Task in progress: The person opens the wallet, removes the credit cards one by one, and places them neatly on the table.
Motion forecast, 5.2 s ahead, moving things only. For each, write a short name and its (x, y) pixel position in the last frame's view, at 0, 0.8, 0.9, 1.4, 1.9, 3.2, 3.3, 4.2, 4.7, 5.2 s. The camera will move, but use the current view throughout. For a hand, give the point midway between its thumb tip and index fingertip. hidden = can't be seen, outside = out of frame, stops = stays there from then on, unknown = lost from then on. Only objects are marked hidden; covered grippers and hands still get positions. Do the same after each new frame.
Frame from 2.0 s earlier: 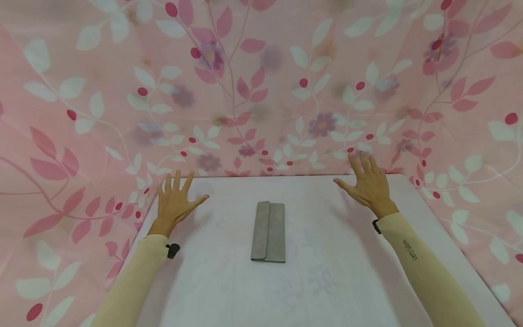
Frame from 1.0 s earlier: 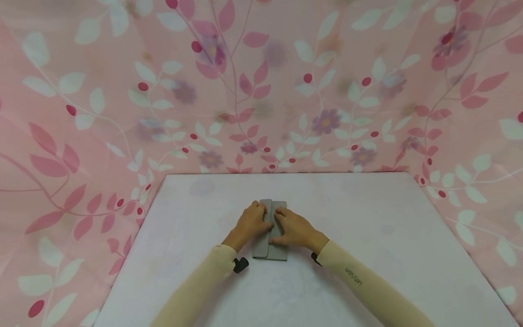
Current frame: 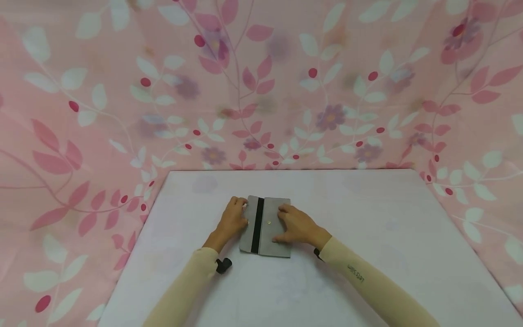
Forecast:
left hand: (244, 212) (247, 213) (248, 213) (247, 213) (248, 213) (263, 213) (263, 212) (266, 215) (263, 219) (267, 216)
right hand: (274, 228) (261, 231) (265, 226) (303, 222) (311, 229) (306, 224) stops

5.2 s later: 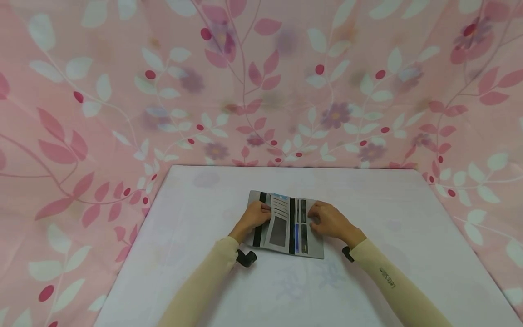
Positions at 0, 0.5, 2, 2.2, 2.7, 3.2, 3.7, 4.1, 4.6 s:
black VIP card: hidden hidden (233, 203) (227, 204) (220, 205) stops
left hand: (269, 213) (268, 215) (224, 206) (217, 206) (210, 207) (207, 208) (208, 206) (212, 202) (262, 205)

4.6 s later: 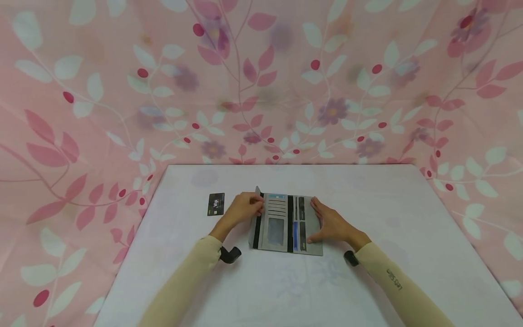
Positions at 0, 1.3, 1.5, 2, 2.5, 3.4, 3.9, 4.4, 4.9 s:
pale lavender card: hidden hidden hidden hidden (258, 212) (234, 204) (205, 205) (199, 205) (201, 205)
left hand: (260, 203) (263, 209) (264, 211) (262, 210) (255, 210) (224, 203) (194, 203) (187, 204) (192, 202)

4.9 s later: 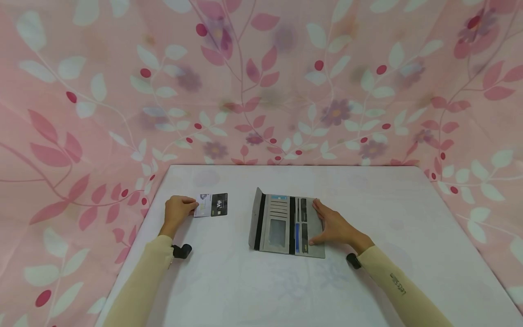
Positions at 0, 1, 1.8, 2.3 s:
left hand: (194, 202) (231, 190) (285, 194) (283, 196)

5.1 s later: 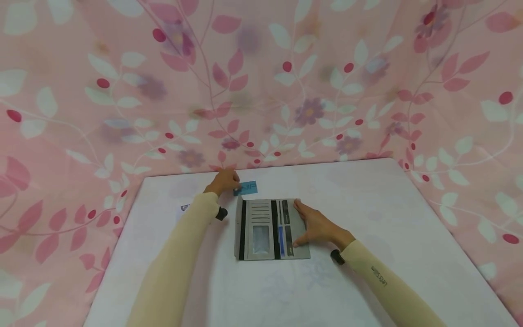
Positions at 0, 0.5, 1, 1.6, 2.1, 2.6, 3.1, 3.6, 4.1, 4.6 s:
light blue card: (246, 188) (248, 188) (246, 189) (237, 187) (198, 195) (163, 217) (168, 217) (170, 220) (173, 214) (173, 214)
left hand: (238, 184) (246, 187) (243, 184) (233, 180) (189, 190) (151, 212) (158, 215) (160, 217) (181, 224) (180, 227)

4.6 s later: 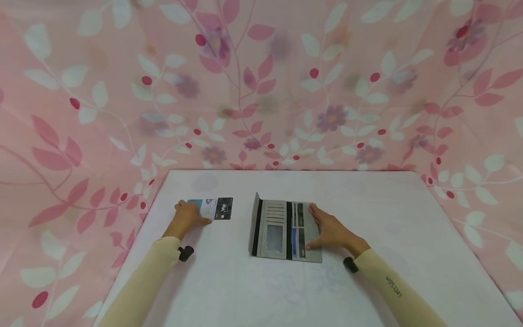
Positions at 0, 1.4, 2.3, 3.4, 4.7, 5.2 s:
left hand: (200, 218) (247, 191) (288, 214) (295, 224) (295, 230) (286, 216)

